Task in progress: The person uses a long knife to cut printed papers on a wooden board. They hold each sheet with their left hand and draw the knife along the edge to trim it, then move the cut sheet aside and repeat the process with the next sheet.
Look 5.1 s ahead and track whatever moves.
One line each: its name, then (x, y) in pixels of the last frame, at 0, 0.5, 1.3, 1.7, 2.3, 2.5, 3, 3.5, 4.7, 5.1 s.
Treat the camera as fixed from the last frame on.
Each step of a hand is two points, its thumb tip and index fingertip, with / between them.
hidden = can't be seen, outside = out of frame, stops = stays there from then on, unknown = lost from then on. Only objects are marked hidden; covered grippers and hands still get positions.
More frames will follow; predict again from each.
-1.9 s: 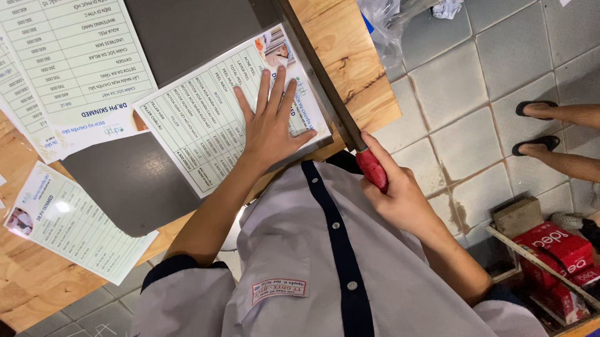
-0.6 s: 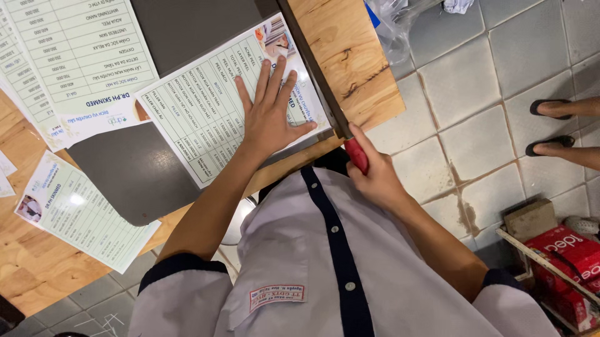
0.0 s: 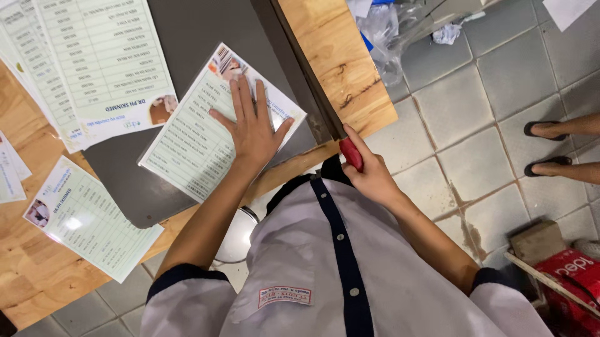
paper cutter blade with red handle: (319, 92) (318, 59) (312, 54) (316, 59) (315, 61) (314, 57) (315, 68) (318, 72) (302, 75) (301, 68)
laminated price sheet with orange photo: (222, 129) (232, 103) (239, 60) (239, 59) (239, 58) (239, 57) (226, 52) (228, 55) (233, 57) (222, 75)
left hand: (289, 121)/(258, 87) (256, 54)/(251, 26) (264, 2)/outside unknown
right hand: (346, 167)/(346, 122) (356, 171)/(363, 109) (350, 162)/(355, 104) (350, 164)/(358, 109) (351, 167)/(357, 113) (350, 165)/(356, 110) (350, 163)/(349, 107) (352, 167)/(349, 108) (332, 154)/(331, 115) (333, 152)/(331, 110)

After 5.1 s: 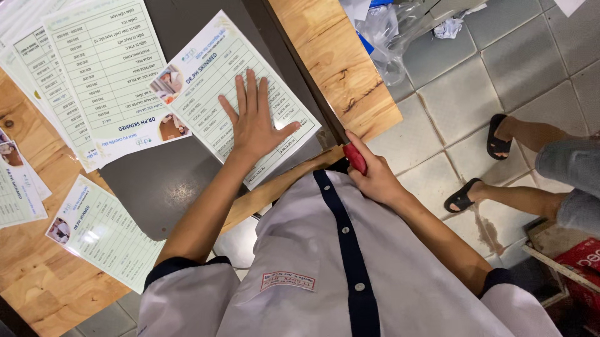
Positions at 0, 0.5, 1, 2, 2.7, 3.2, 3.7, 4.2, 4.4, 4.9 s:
paper cutter blade with red handle: (314, 89) (324, 84) (324, 80) (325, 83) (321, 81) (323, 87) (323, 88) (324, 89) (318, 88) (314, 81)
laminated price sheet with orange photo: (234, 100) (232, 132) (240, 107) (239, 101) (239, 101) (236, 97) (234, 95) (236, 95) (235, 95) (220, 103)
left hand: (299, 129)/(260, 84) (275, 109)/(266, 81) (290, 71)/(271, 41) (289, 71)/(269, 40) (288, 69)/(270, 38) (295, 108)/(265, 36) (295, 109)/(266, 37) (296, 108)/(265, 36) (296, 108)/(264, 36) (269, 89)/(256, 53)
right hand: (351, 171)/(347, 129) (366, 180)/(364, 123) (365, 177)/(365, 123) (362, 176)/(361, 125) (359, 174)/(360, 125) (357, 170)/(356, 120) (358, 170)/(358, 122) (359, 172)/(358, 124) (355, 168)/(354, 125) (353, 169)/(354, 124)

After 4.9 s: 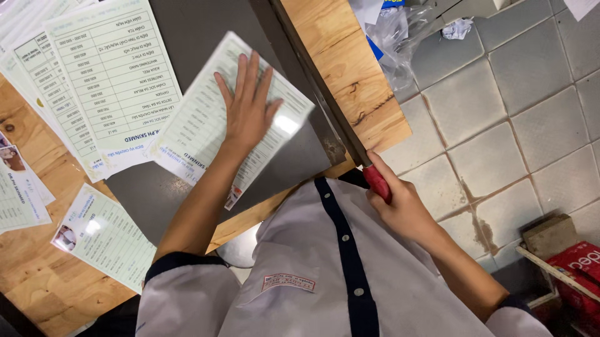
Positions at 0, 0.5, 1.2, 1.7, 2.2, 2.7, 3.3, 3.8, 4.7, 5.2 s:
paper cutter blade with red handle: (331, 103) (341, 98) (338, 97) (340, 98) (341, 100) (339, 101) (346, 117) (347, 118) (327, 114) (326, 104)
laminated price sheet with orange photo: (231, 120) (255, 101) (254, 87) (251, 87) (252, 88) (251, 90) (242, 86) (243, 88) (243, 90) (248, 88)
left hand: (281, 104)/(269, 68) (273, 69)/(246, 29) (278, 56)/(256, 11) (277, 56)/(256, 11) (277, 58)/(257, 11) (276, 59)/(255, 13) (312, 131)/(281, 77) (313, 132)/(281, 79) (311, 132)/(281, 77) (327, 175)/(308, 125)
right hand: (370, 194)/(372, 148) (386, 218)/(391, 151) (384, 212)/(385, 150) (388, 214)/(385, 149) (389, 211)/(385, 151) (382, 210)/(382, 152) (385, 207)/(377, 149) (384, 207)/(379, 150) (358, 190)/(357, 147) (359, 178)/(357, 139)

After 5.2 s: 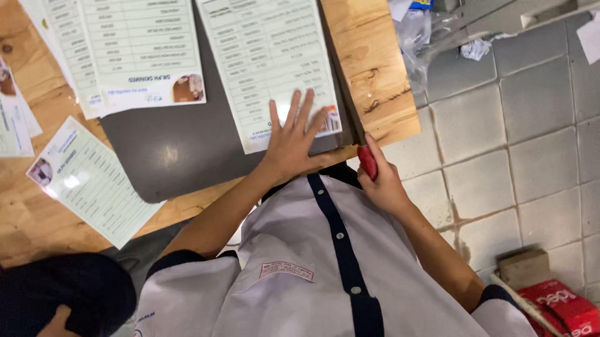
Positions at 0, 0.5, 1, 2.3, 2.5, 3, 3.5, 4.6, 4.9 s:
paper cutter blade with red handle: (345, 92) (369, 122) (377, 117) (351, 77) (352, 75) (350, 82) (343, 71) stops
laminated price sheet with orange photo: (272, 61) (246, 64) hidden (130, 30) stops
laminated price sheet with purple photo: (94, 183) (94, 183) (94, 183) (77, 252) (40, 238) (239, 117) (240, 107) (249, 77) (249, 78)
left hand: (331, 162)/(323, 109) (243, 129)/(249, 119) (198, 125)/(182, 112) (127, 269)/(117, 272) (118, 280)/(109, 280) (199, 160)/(190, 153) (291, 88)/(281, 53) (305, 71)/(294, 32) (305, 73)/(293, 33)
right hand: (361, 170)/(368, 131) (372, 165)/(384, 122) (376, 159)/(390, 117) (364, 161)/(381, 118) (365, 162)/(379, 118) (359, 166)/(375, 118) (359, 162)/(369, 115) (364, 167)/(372, 116) (363, 168)/(371, 119)

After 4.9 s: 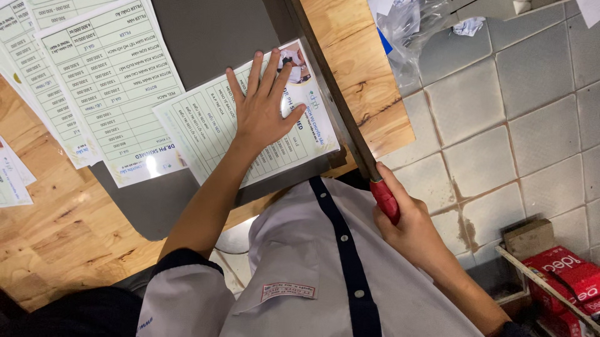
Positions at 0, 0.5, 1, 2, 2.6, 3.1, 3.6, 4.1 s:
paper cutter blade with red handle: (344, 112) (346, 118) (346, 122) (328, 120) (344, 129) (336, 106) stops
laminated price sheet with purple photo: (247, 120) (247, 118) (246, 117) (239, 125) (238, 138) (252, 99) stops
left hand: (304, 108)/(286, 68) (309, 129)/(283, 64) (309, 129)/(283, 63) (304, 130)/(274, 64) (273, 106)/(259, 69) (283, 55)/(272, 21) stops
right hand: (376, 214)/(379, 163) (375, 211)/(378, 161) (373, 210)/(378, 161) (355, 191)/(357, 153) (379, 234)/(382, 169) (373, 229)/(377, 167) (373, 229)/(376, 171) (372, 223)/(375, 168)

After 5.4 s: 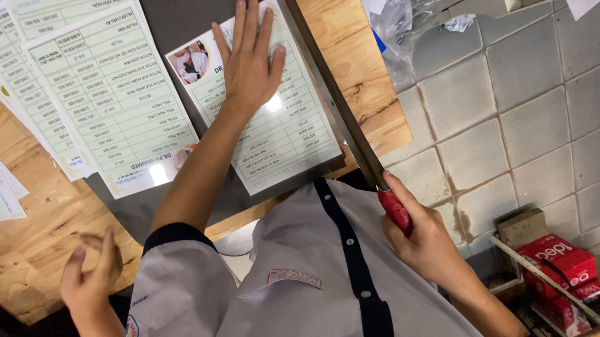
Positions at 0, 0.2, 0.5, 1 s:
paper cutter blade with red handle: (347, 117) (350, 125) (353, 130) (354, 131)
left hand: (279, 47)/(266, 12) (301, 95)/(280, 52) (321, 144)/(292, 81) (322, 144)/(292, 81)

